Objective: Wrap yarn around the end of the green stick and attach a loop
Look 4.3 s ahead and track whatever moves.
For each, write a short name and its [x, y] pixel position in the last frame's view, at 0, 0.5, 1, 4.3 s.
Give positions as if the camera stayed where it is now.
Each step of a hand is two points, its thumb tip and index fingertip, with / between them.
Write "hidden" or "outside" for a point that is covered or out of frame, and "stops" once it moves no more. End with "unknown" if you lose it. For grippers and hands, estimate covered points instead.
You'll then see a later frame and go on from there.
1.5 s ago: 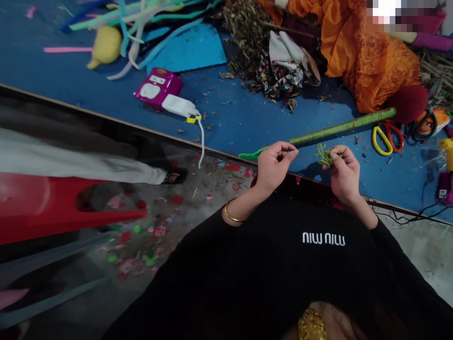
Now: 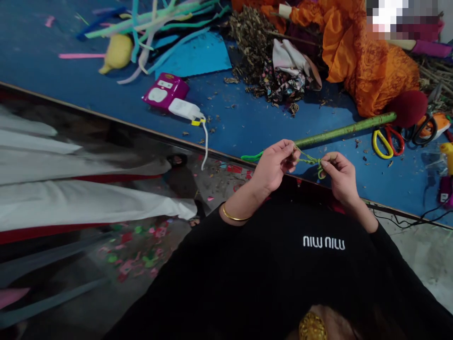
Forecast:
green yarn: [313, 161] [312, 160] [338, 160] [339, 150]
left hand: [299, 145]/[293, 151] [283, 132]/[276, 142] [274, 129]/[268, 142] [264, 154]/[273, 144]
right hand: [321, 162]/[322, 162] [338, 163]/[335, 160] [417, 152]/[422, 155] [394, 139]/[396, 142]

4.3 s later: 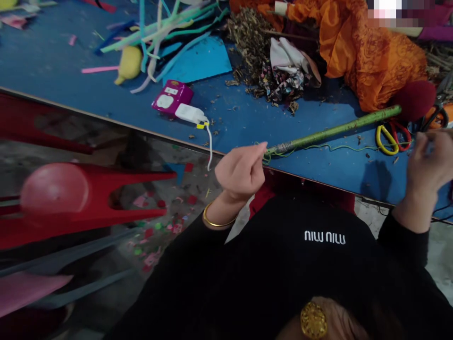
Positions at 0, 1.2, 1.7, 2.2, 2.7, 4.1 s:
green stick with red head: [344, 127] [343, 128] [345, 128] [352, 126] [352, 98] [351, 129]
green yarn: [338, 147] [321, 171] [344, 171] [366, 165] [352, 150] [332, 167]
left hand: [262, 154]/[271, 144] [291, 151]/[286, 144] [293, 153]/[297, 148] [297, 153]/[301, 150] [293, 157]/[298, 145] [298, 160]/[301, 154]
right hand: [399, 134]/[401, 136] [322, 175]/[320, 181] [376, 181]/[377, 178] [328, 165]/[328, 156] [337, 143]/[331, 156] [334, 162]/[327, 172]

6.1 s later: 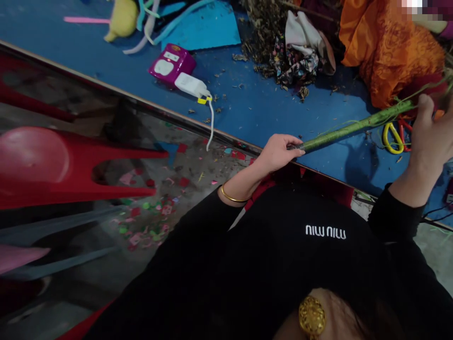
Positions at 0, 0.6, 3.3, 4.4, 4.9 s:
green stick with red head: [357, 127] [359, 122] [395, 124] [363, 105] [364, 116]
green yarn: [372, 118] [364, 126] [307, 154] [325, 152] [324, 159]
left hand: [302, 153]/[303, 147] [305, 148]/[305, 149] [272, 157]/[278, 146] [306, 145]/[309, 134] [307, 146]/[310, 138]
right hand: [419, 91]/[430, 90] [314, 155]/[314, 146] [441, 107]/[439, 120] [330, 139]/[326, 158] [330, 150]/[323, 166]

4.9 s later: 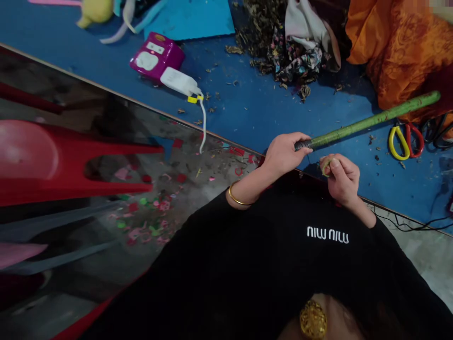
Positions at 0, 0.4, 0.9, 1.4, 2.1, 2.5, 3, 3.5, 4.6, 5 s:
green stick with red head: [371, 121] [369, 123] [364, 131] [359, 132] [336, 150] [381, 101] [394, 95] [368, 95] [413, 78] [409, 89]
green yarn: [326, 166] [331, 154] [331, 158] [344, 158] [368, 115] [360, 137] [371, 139] [357, 137] [364, 135] [361, 136]
left hand: [308, 150]/[311, 142] [308, 148]/[310, 143] [303, 152]/[307, 138] [301, 153]/[304, 144] [251, 168]/[256, 158] [272, 156]/[278, 143] [300, 150]/[301, 137] [273, 157]/[274, 143] [312, 137]/[311, 127] [318, 133]/[321, 124]
right hand: [333, 160]/[325, 176] [330, 143]/[324, 156] [308, 112]/[308, 130] [351, 123]/[349, 137] unknown

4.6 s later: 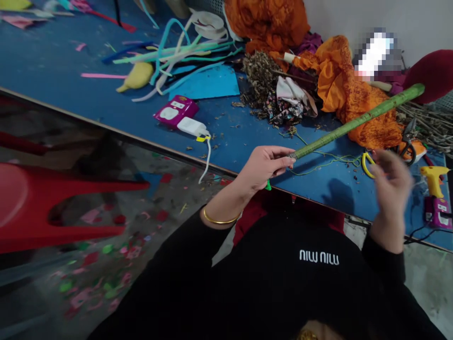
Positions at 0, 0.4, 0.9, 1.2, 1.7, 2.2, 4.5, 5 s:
green stick with red head: [357, 122] [358, 128] [353, 132] [351, 148] [352, 149] [352, 150] [346, 158] [347, 152]
green yarn: [336, 159] [335, 160] [336, 159] [314, 154] [309, 147] [299, 140] [327, 115] [307, 139]
left hand: [297, 163]/[296, 155] [302, 160]/[304, 153] [306, 162]/[308, 156] [304, 167]/[306, 160] [306, 167]/[306, 163] [305, 170]/[306, 163] [300, 177]/[302, 172] [301, 170]/[301, 167]

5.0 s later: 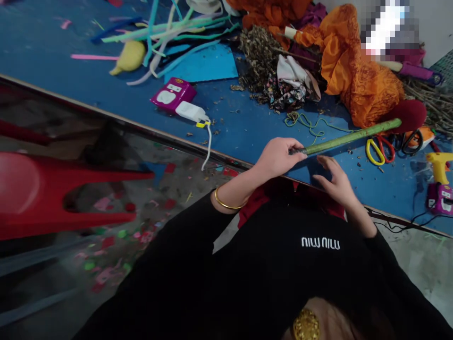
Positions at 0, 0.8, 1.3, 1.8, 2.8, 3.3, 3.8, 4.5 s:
green stick with red head: [351, 137] [350, 139] [352, 139] [355, 138] [349, 143] stops
green yarn: [310, 124] [299, 134] [300, 135] [298, 136] [298, 143] [347, 135] [281, 108] [264, 137]
left hand: [304, 156]/[303, 153] [302, 160]/[303, 154] [303, 160]/[305, 154] [301, 161]/[299, 155] [299, 165]/[301, 157] [298, 166]/[300, 159] [300, 167]/[300, 162] [300, 171]/[300, 166]
right hand: [316, 172]/[317, 160] [333, 154]/[324, 170] [325, 167]/[317, 182] [313, 131]/[306, 152] [285, 115]/[288, 132] unknown

